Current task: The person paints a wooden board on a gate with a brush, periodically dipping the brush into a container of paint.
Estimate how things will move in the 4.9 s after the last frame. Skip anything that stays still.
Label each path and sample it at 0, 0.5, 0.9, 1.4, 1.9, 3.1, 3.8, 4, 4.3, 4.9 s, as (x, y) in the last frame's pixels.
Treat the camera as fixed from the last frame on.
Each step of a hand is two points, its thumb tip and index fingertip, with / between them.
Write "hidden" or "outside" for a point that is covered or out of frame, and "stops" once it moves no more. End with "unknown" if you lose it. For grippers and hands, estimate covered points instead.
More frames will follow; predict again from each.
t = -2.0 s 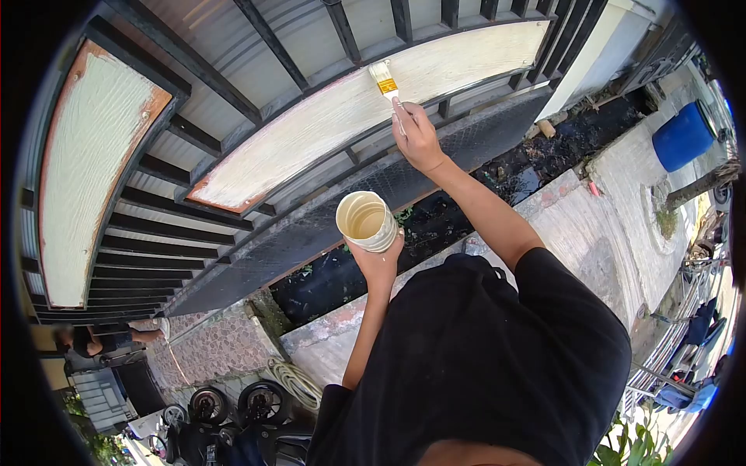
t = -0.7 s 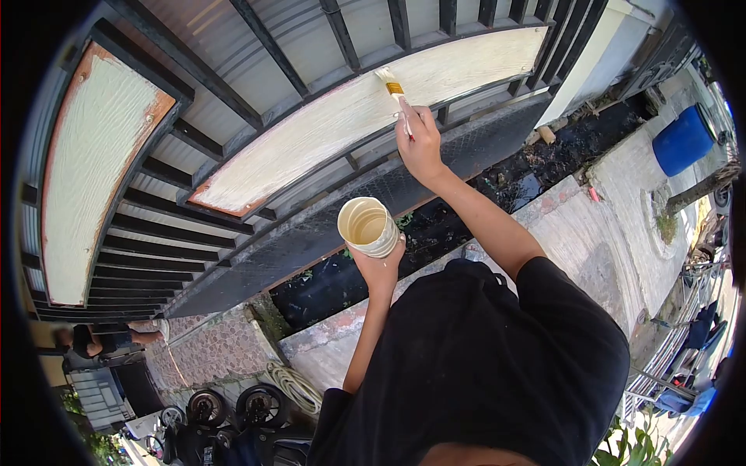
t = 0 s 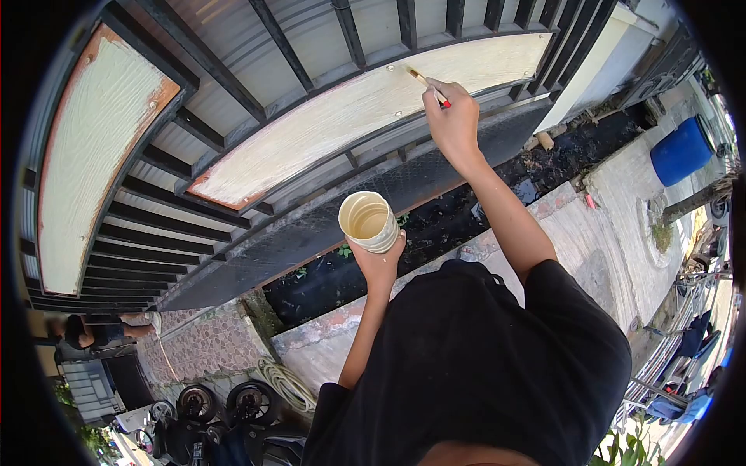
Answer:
cream plastic paint cup: (368, 221) (368, 223) (366, 224) (357, 235) (349, 245) (363, 262) (320, 251) (315, 254) (323, 250) (319, 247)
paintbrush with red-tipped wooden handle: (427, 84) (390, 97) (382, 106) (348, 120) (355, 122) (439, 87) (398, 94) (370, 112) (417, 93) (372, 110)
right hand: (425, 92)/(426, 79) (382, 116)/(387, 95) (385, 126)/(385, 103) (350, 136)/(350, 113) (352, 138)/(356, 119) (435, 100)/(441, 85) (400, 99)/(389, 95) (379, 117)/(371, 116) (423, 97)/(413, 93) (377, 116)/(377, 107)

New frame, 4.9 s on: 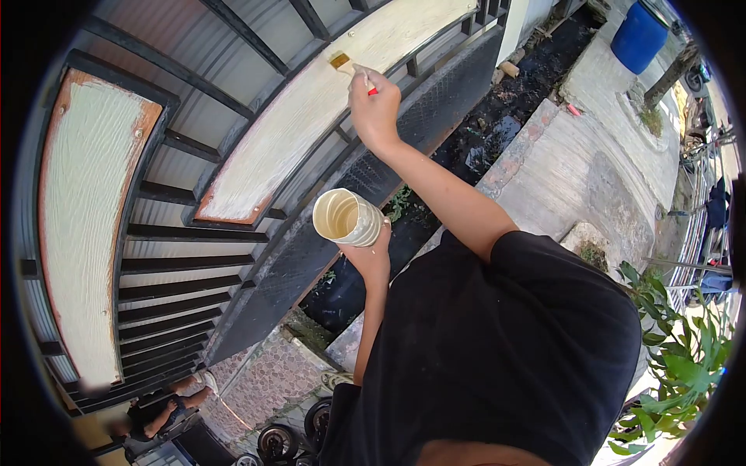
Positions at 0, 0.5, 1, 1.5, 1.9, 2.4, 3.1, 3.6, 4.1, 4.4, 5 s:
cream plastic paint cup: (346, 218) (348, 217) (347, 219) (347, 214) (350, 211) (349, 208) (359, 197) (357, 202) (358, 202) (357, 203) (351, 202)
paintbrush with red-tipped wooden handle: (350, 70) (315, 98) (309, 109) (330, 98) (367, 49) (340, 83) (385, 40) (366, 49) (375, 41) (377, 53) (343, 86)
left hand: (384, 220)/(343, 212) (387, 217)/(347, 209) (386, 217)/(346, 213) (385, 210)/(346, 208) (387, 207)/(349, 206) (387, 204)/(346, 202) (390, 193)/(354, 193) (391, 197)/(348, 200) (388, 199)/(352, 199) (389, 200)/(349, 203) (383, 197)/(352, 197)
right hand: (357, 73)/(353, 67) (322, 99)/(317, 99) (323, 105)/(315, 109) (338, 101)/(331, 96) (367, 58)/(368, 46) (348, 96)/(344, 80) (386, 43)/(389, 34) (365, 54)/(367, 44) (369, 51)/(371, 38) (373, 55)/(376, 49) (355, 82)/(346, 86)

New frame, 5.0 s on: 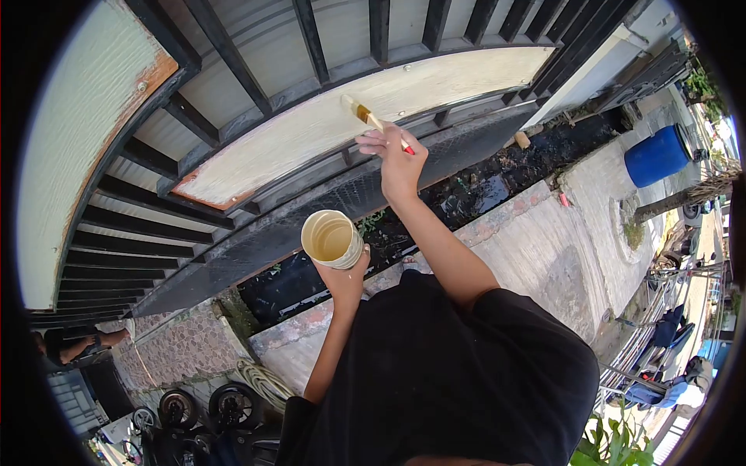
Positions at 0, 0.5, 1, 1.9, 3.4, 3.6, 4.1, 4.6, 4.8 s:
cream plastic paint cup: (332, 239) (332, 238) (351, 230) (350, 233) (339, 237) stops
paintbrush with red-tipped wooden handle: (374, 121) (427, 107) (452, 93) (487, 85) (466, 116) (422, 131) (444, 123) (471, 107) (426, 110)
left hand: (365, 246)/(335, 233) (365, 244)/(333, 231) (384, 237)/(353, 223) (384, 240)/(359, 226) (374, 247)/(349, 230) stops
right hand: (389, 124)/(376, 122) (434, 110)/(422, 106) (460, 98)/(450, 92) (490, 89)/(478, 84) (472, 120)/(463, 116) (432, 131)/(421, 129) (455, 127)/(444, 122) (478, 111)/(469, 104) (432, 114)/(423, 107)

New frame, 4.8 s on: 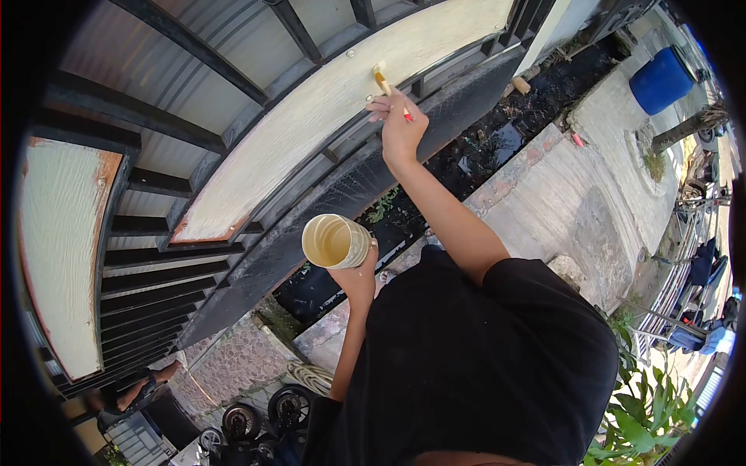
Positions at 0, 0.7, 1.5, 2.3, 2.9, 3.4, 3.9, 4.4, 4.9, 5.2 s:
cream plastic paint cup: (336, 241) (335, 238) (324, 250) (320, 248) (326, 250) (324, 251) (325, 247) (335, 239) (353, 227) (363, 227)
paintbrush with red-tipped wooden handle: (388, 90) (351, 115) (416, 61) (313, 133) (332, 128) (317, 157) (337, 144) (357, 116) (370, 98) (425, 74)
left hand: (374, 243)/(345, 231) (374, 238)/(344, 227) (363, 249)/(332, 240) (359, 248)/(324, 239) (363, 251)/(330, 241) (359, 250)/(333, 243) (361, 246)/(333, 239) (371, 240)/(335, 233) (389, 229)/(348, 223) (393, 226)/(359, 222)
right hand: (394, 92)/(384, 87) (363, 113)/(349, 112) (428, 64)/(417, 56) (329, 123)/(317, 120) (343, 125)/(331, 123) (333, 145)/(323, 140) (343, 143)/(334, 140) (365, 117)/(355, 109) (376, 99)/(365, 91) (433, 71)/(422, 66)

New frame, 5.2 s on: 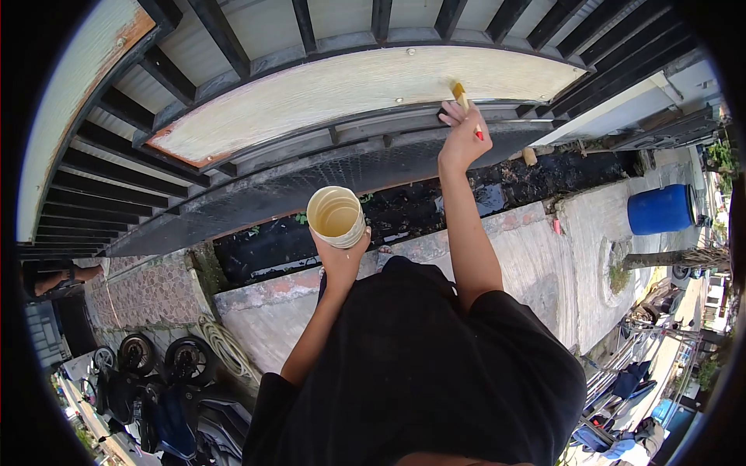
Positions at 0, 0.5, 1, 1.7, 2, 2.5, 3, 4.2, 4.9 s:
cream plastic paint cup: (337, 217) (349, 217) (372, 208) (383, 225) (383, 219) (367, 282) (358, 314) (365, 312) (372, 308)
paintbrush with red-tipped wooden handle: (464, 105) (415, 126) (449, 165) (418, 220) (411, 215) (368, 331) (354, 360) (365, 366) (380, 348)
left hand: (365, 228)/(335, 210) (379, 229)/(345, 211) (392, 227)/(353, 200) (398, 237)/(354, 199) (397, 238)/(353, 193) (382, 290)/(341, 245) (377, 316)/(333, 278) (382, 313)/(340, 275) (388, 308)/(342, 278)
right hand: (473, 106)/(465, 97) (433, 126)/(423, 125) (472, 153)/(460, 158) (410, 232)/(410, 215) (422, 223)/(419, 206) (394, 332)/(381, 324) (378, 364)/(372, 356) (376, 369)/(365, 359) (376, 359)/(394, 339)

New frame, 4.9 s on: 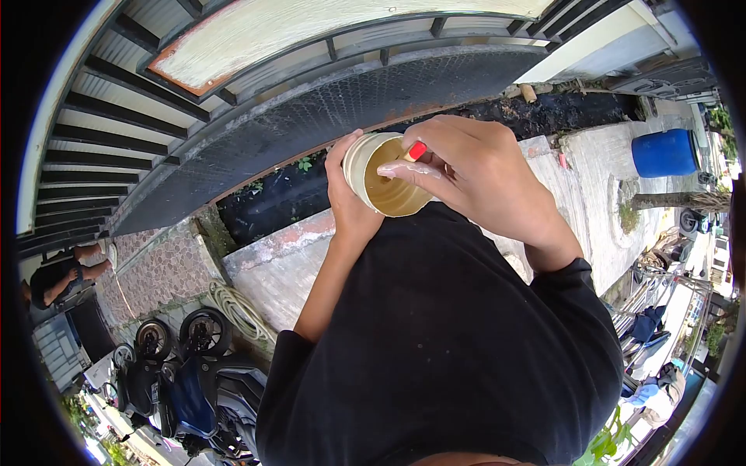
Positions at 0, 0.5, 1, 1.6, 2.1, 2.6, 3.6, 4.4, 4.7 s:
cream plastic paint cup: (387, 174) (385, 179) (389, 181) (388, 179) (393, 160) (392, 156) (392, 153) (389, 144) (389, 124)
paintbrush with red-tipped wooden handle: (402, 161) (398, 170) (402, 179) (402, 180) (440, 138) (411, 152) (399, 159) (434, 122) (449, 87)
left hand: (404, 176)/(352, 138) (406, 178)/(354, 141) (407, 181)/(355, 142) (407, 183)/(357, 145) (402, 190)/(355, 145) (404, 191)/(362, 145) (400, 183)/(355, 139) (400, 174)/(363, 134) (405, 151)/(369, 114)
right hand: (400, 175)/(417, 148) (396, 186)/(413, 163) (402, 192)/(416, 176) (397, 192)/(418, 175) (475, 104)/(470, 125) (420, 172)/(417, 149) (407, 174)/(404, 154) (470, 103)/(459, 116) (480, 96)/(455, 88)

